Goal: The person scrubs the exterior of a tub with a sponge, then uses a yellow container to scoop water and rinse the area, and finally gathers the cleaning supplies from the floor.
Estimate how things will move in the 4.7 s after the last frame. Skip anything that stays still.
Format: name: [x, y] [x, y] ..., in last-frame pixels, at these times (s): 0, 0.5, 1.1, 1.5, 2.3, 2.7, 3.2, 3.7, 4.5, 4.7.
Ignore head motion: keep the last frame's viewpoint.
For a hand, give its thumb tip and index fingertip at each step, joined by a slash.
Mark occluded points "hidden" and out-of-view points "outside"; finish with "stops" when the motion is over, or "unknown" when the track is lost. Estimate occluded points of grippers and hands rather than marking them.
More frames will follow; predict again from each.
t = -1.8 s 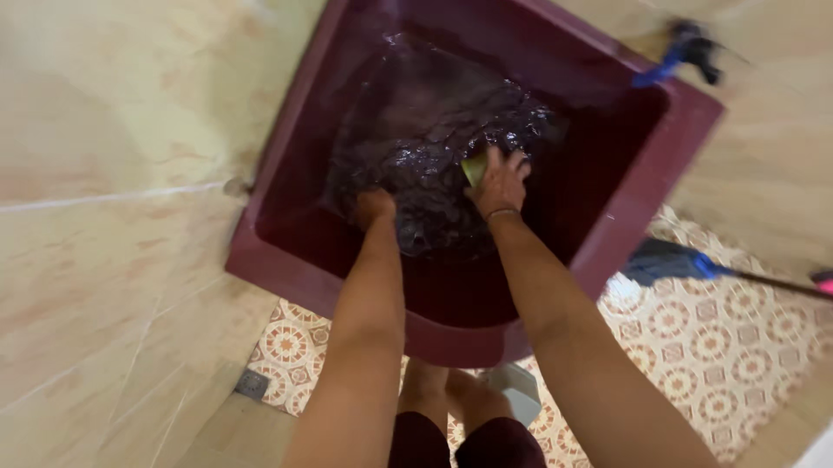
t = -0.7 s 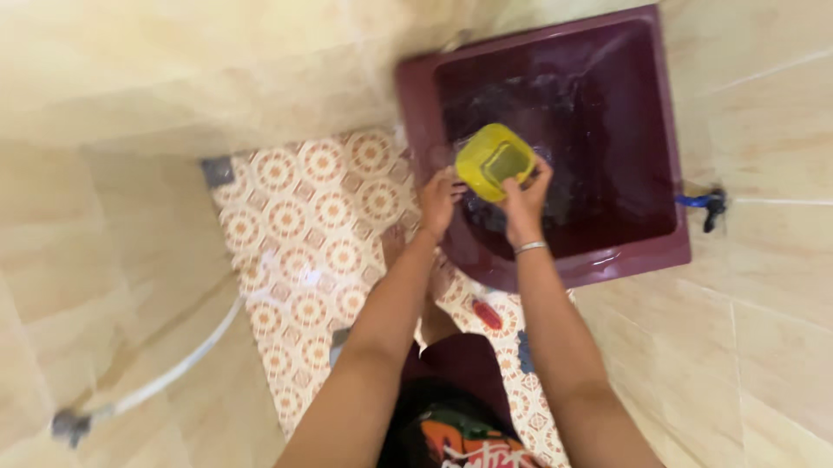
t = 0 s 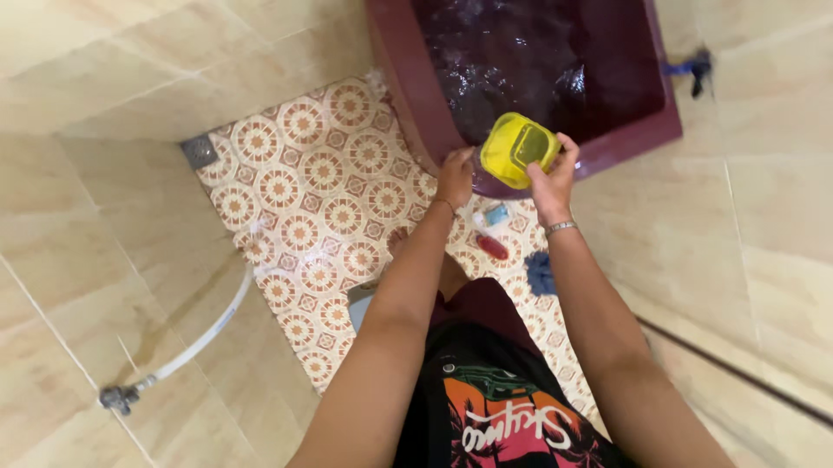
yellow plastic container: [519, 149] [572, 193] [626, 205] [676, 176] [621, 191] [505, 181] [493, 111] [505, 96] [494, 27] [497, 68]
left hand: [466, 161]/[472, 148] [485, 208]/[498, 189] [549, 206]/[568, 184] [608, 169]/[632, 143] [555, 189]/[570, 168] [459, 183]/[474, 159] [415, 92]/[416, 54] [431, 6]/outside [435, 20]/[439, 14] [430, 44]/[444, 27]
right hand: [531, 166]/[558, 135] [571, 212]/[609, 193] [618, 207]/[660, 217] [661, 179]/[708, 191] [599, 209]/[652, 199] [484, 201]/[532, 185] [480, 115]/[529, 116] [486, 87]/[524, 105] [493, 50]/[513, 52] [493, 89]/[516, 100]

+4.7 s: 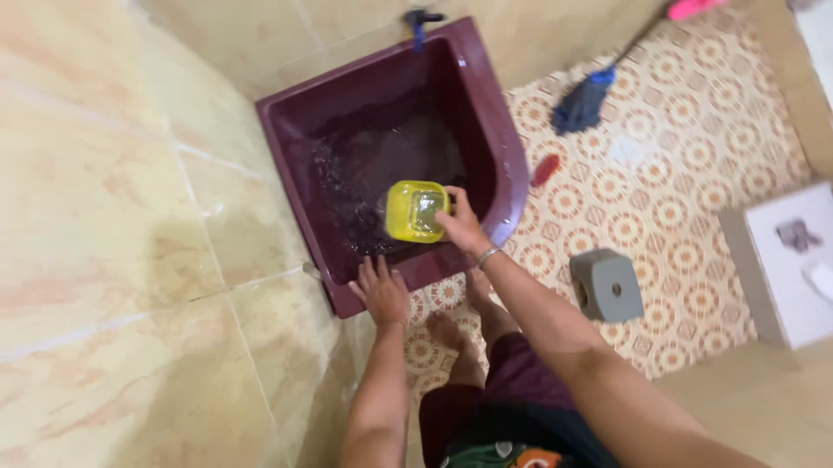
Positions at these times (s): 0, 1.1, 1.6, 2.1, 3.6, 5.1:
yellow plastic container: [418, 212] [563, 156] [549, 44] [559, 106] [426, 177] [507, 204]
left hand: [395, 270]/[379, 255] [527, 167]/[513, 139] [507, 75]/[487, 46] [525, 122]/[508, 92] [384, 248]/[385, 263] [471, 269]/[466, 238]
right hand: [437, 217]/[443, 192] [571, 170]/[597, 139] [560, 59]/[585, 21] [569, 120]/[593, 83] [418, 191]/[435, 156] [526, 213]/[540, 191]

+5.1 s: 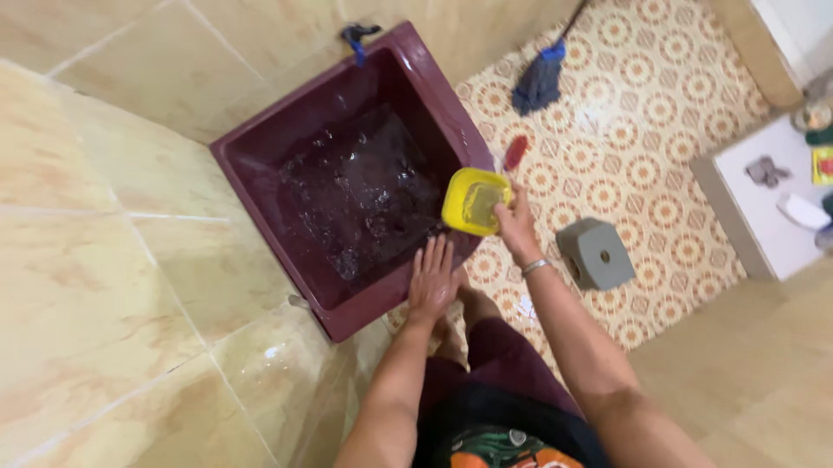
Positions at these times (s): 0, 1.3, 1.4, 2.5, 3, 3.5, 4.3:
yellow plastic container: [478, 202] [480, 90] [490, 106] [501, 197] [497, 153] [498, 146] [485, 178]
left hand: [455, 269]/[445, 240] [476, 119]/[455, 98] [489, 149]/[469, 126] [495, 230]/[514, 199] [497, 176]/[492, 155] [516, 166]/[500, 144] [490, 209]/[493, 182]
right hand: [496, 207]/[507, 183] [507, 66]/[513, 25] [519, 89]/[524, 51] [570, 199]/[545, 167] [570, 120]/[534, 125] [518, 137]/[508, 145] [597, 135]/[577, 149]

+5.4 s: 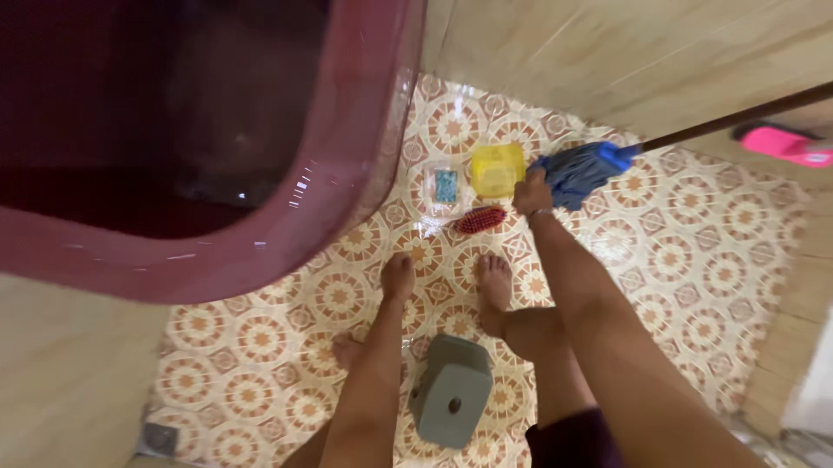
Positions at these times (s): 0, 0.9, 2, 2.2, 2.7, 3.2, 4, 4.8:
yellow and green sponge: [445, 186] [438, 203] [366, 231] [366, 210] [367, 225] [313, 279] [278, 333] [218, 331]
left hand: [409, 258]/[410, 257] [425, 182]/[425, 182] [320, 265]/[317, 250] [310, 275]/[307, 260] [299, 276]/[297, 265] [261, 265]/[252, 258] [290, 288]/[257, 288] [43, 210]/[24, 204]
right hand: [517, 178]/[532, 169] [444, 187]/[430, 173] [364, 207]/[382, 189] [370, 183]/[382, 166] [367, 198]/[376, 189] [319, 247]/[329, 237] [321, 277]/[308, 267] [320, 249]/[319, 245]

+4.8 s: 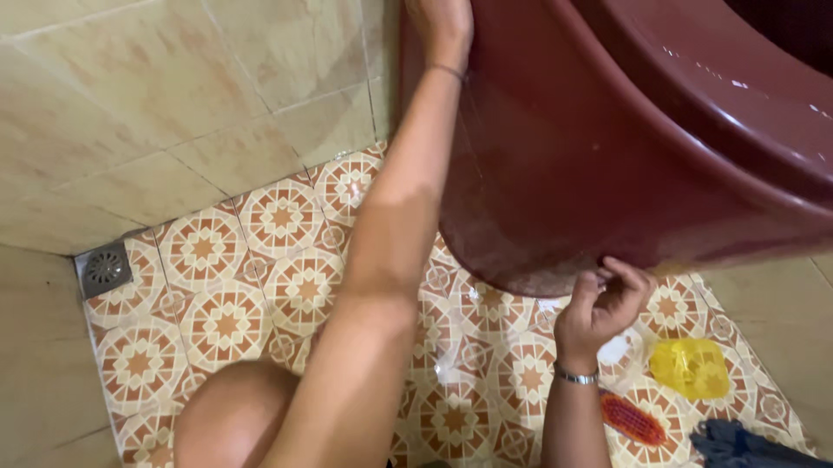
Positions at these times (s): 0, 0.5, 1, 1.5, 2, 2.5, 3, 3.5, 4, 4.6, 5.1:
yellow and green sponge: [612, 166] [572, 126] [774, 264] [680, 213] [790, 251] [577, 292] [599, 250] [523, 297] [554, 292] [527, 203] [466, 254]
left hand: outside [569, 152]/[560, 108] [723, 300]/[783, 301] [622, 179]/[643, 159] [493, 212]/[499, 197] [469, 230]/[473, 222] [480, 237]/[484, 225] [482, 301]/[485, 296] [491, 287]/[496, 281] [467, 253]/[473, 242] [456, 256]/[470, 257]
right hand: [594, 271]/[611, 265] [608, 286]/[630, 278] [689, 290]/[743, 279] [660, 244]/[711, 235] [802, 256]/[810, 256] [582, 290]/[599, 293] [603, 285]/[624, 266] [509, 311]/[524, 297] [557, 292]/[568, 298] [532, 259]/[532, 225] [476, 288]/[470, 267]

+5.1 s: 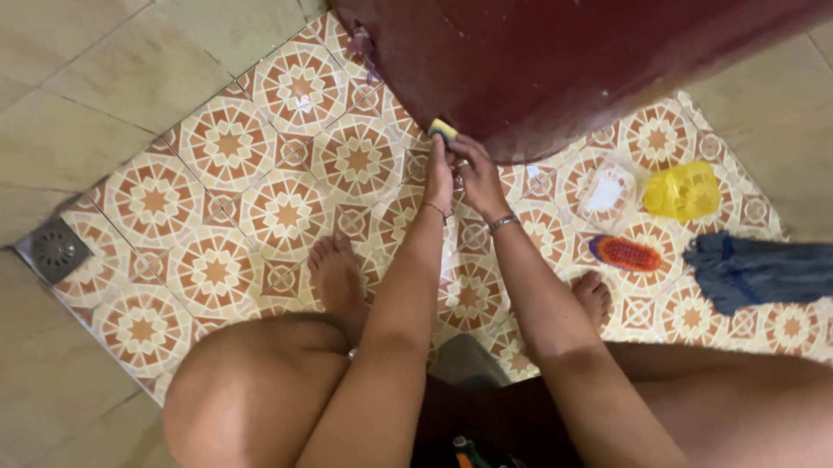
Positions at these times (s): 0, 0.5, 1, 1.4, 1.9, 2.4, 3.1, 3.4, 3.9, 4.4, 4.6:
yellow and green sponge: [444, 133] [444, 125] [597, 37] [488, 148] [567, 146] [818, 24] [738, 7] [721, 67] [573, 140] [713, 39] [595, 112]
left hand: [434, 138]/[448, 137] [420, 102]/[427, 102] [632, 123]/[609, 46] [461, 127]/[477, 135] [492, 145]/[545, 154] [570, 68]/[746, 58] [635, 33]/[654, 26] [655, 78]/[671, 75] [564, 87]/[578, 90] [531, 72]/[545, 58] [523, 70]/[537, 55]
right hand: [464, 167]/[452, 146] [489, 197]/[484, 180] [499, 199]/[504, 185] [514, 213]/[511, 196] [565, 193]/[565, 181] [791, 104]/outside [716, 40]/[819, 3] [712, 81]/[731, 72] [572, 145]/[590, 135] [655, 71]/[752, 37] [560, 121]/[624, 102]

